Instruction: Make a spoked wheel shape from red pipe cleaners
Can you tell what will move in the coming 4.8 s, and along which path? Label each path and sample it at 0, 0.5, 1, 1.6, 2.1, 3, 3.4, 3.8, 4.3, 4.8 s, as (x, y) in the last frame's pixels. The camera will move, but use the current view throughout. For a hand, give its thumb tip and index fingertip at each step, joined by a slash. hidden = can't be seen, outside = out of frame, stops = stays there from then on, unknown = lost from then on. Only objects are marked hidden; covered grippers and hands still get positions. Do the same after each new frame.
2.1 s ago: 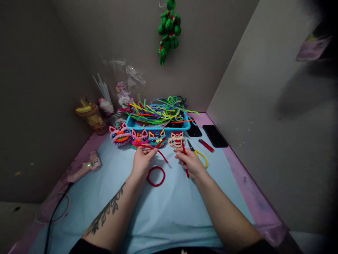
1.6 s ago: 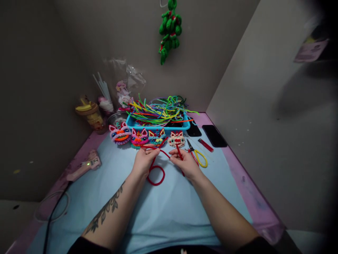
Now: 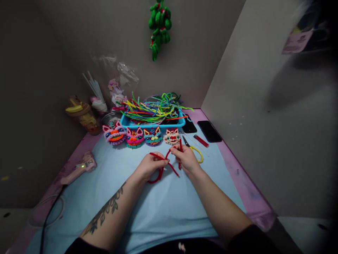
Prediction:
red pipe cleaner spoke cross: (166, 159) (164, 157) (162, 153) (163, 153) (150, 145) (164, 156) (165, 156) (164, 157) (158, 149) (157, 149)
short straight red pipe cleaner pieces: (181, 154) (180, 154) (174, 154) (173, 153) (175, 158) (182, 152) (182, 152) (182, 151) (173, 152) (173, 151)
left hand: (169, 162)/(165, 162) (166, 157)/(160, 154) (165, 156)/(163, 154) (166, 154)/(163, 156) (152, 145)/(149, 150) (166, 157)/(163, 161) (167, 157)/(165, 158) (166, 158)/(164, 158) (160, 150)/(156, 151) (160, 150)/(155, 151)
right hand: (171, 148)/(174, 150) (173, 146)/(171, 146) (164, 155)/(167, 157) (164, 154)/(166, 156) (167, 151)/(167, 151) (173, 147)/(173, 148) (174, 145)/(174, 147) (174, 145)/(173, 146) (165, 155)/(166, 157) (165, 156)/(167, 157)

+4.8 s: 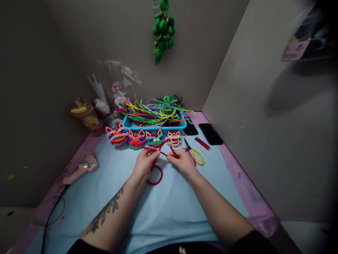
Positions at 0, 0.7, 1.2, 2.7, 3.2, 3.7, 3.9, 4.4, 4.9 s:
red pipe cleaner spoke cross: (160, 151) (152, 147) (156, 149) (167, 156) (161, 152) (158, 148) (163, 151) stops
short straight red pipe cleaner pieces: (175, 153) (187, 161) (174, 156) (171, 164) (167, 161) (184, 151) (171, 151) (167, 154) (165, 154)
left hand: (162, 152)/(158, 153) (153, 148)/(148, 148) (158, 150)/(153, 150) (168, 156)/(160, 150) (162, 151)/(154, 149) (160, 149)/(151, 148) (163, 152)/(154, 150) (168, 154)/(158, 153) (165, 153)/(157, 153)
right hand: (167, 157)/(169, 159) (185, 144)/(184, 143) (167, 157)/(170, 161) (166, 159)/(169, 157) (163, 162)/(167, 163) (180, 148)/(181, 150) (173, 152)/(174, 153) (169, 155)/(170, 156) (169, 158)/(166, 155)

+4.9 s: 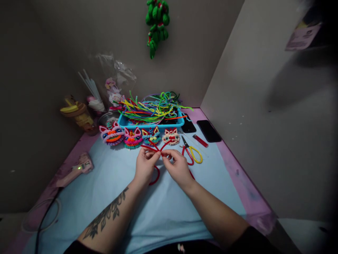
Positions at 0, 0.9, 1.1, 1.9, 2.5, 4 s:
red pipe cleaner spoke cross: (160, 151) (161, 151) (160, 151) (164, 156) (152, 148) (156, 151)
short straight red pipe cleaner pieces: (162, 154) (161, 153) (161, 153) (165, 158) (193, 167) (187, 166)
left hand: (161, 152)/(153, 153) (163, 153)/(154, 153) (161, 152)/(153, 152) (166, 157)/(158, 156) (154, 150)/(147, 150) (157, 151)/(150, 151)
right hand: (166, 157)/(162, 154) (166, 156)/(161, 156) (167, 155)/(162, 155) (166, 153)/(168, 149) (194, 145)/(196, 140) (182, 153)/(185, 151)

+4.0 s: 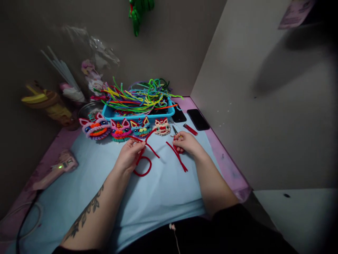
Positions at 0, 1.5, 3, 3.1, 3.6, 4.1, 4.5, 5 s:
red pipe cleaner spoke cross: (145, 143) (146, 142) (148, 144) (148, 144) (151, 147) (154, 146) stops
short straight red pipe cleaner pieces: (177, 155) (154, 145) (150, 148) (150, 147) hidden hidden hidden hidden
left hand: (146, 143)/(140, 144) (147, 143)/(140, 145) (148, 142)/(141, 145) (148, 143)/(141, 145) (152, 145)/(143, 144) (155, 147)/(146, 145) (155, 147)/(146, 145) (156, 149)/(151, 146)
right hand: (172, 143)/(176, 140) (158, 147)/(160, 147) (156, 148)/(149, 146) (155, 148)/(151, 145) (157, 147)/(156, 148) (155, 145)/(156, 146) (154, 146)/(157, 147) (154, 145)/(159, 149)

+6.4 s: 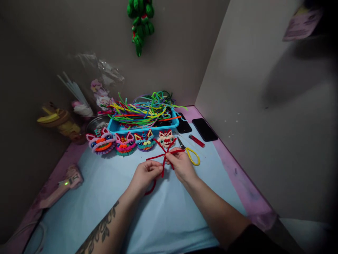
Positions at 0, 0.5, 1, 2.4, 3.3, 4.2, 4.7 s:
red pipe cleaner spoke cross: (166, 154) (165, 154) (167, 153) (159, 164) (160, 167) (161, 170) (160, 164)
left hand: (165, 167)/(162, 168) (169, 169)/(163, 169) (167, 169)/(162, 169) (160, 164)/(154, 160) (159, 167)/(158, 162) (158, 170)/(156, 165) (160, 165)/(159, 170)
right hand: (166, 154)/(169, 155) (166, 155)/(172, 152) (167, 153)/(173, 152) (159, 165)/(164, 159) (160, 169)/(164, 164) (162, 168)/(164, 162) (160, 165)/(165, 157)

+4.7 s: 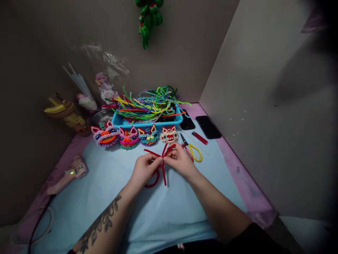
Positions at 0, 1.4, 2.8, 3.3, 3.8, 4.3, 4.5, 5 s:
red pipe cleaner spoke cross: (163, 157) (158, 157) (171, 172) (169, 164) (158, 156) (162, 156) stops
left hand: (163, 159)/(162, 164) (158, 155)/(156, 160) (174, 173)/(165, 168) (169, 165)/(161, 163) (158, 155)/(150, 154) (162, 157)/(154, 155) (163, 158)/(155, 156) (163, 159)/(156, 158)
right hand: (163, 158)/(168, 151) (168, 154)/(170, 155) (177, 152)/(175, 157) (179, 150)/(179, 153) (163, 165)/(160, 168) (162, 155)/(165, 158) (163, 154)/(167, 160) (162, 158)/(163, 156)

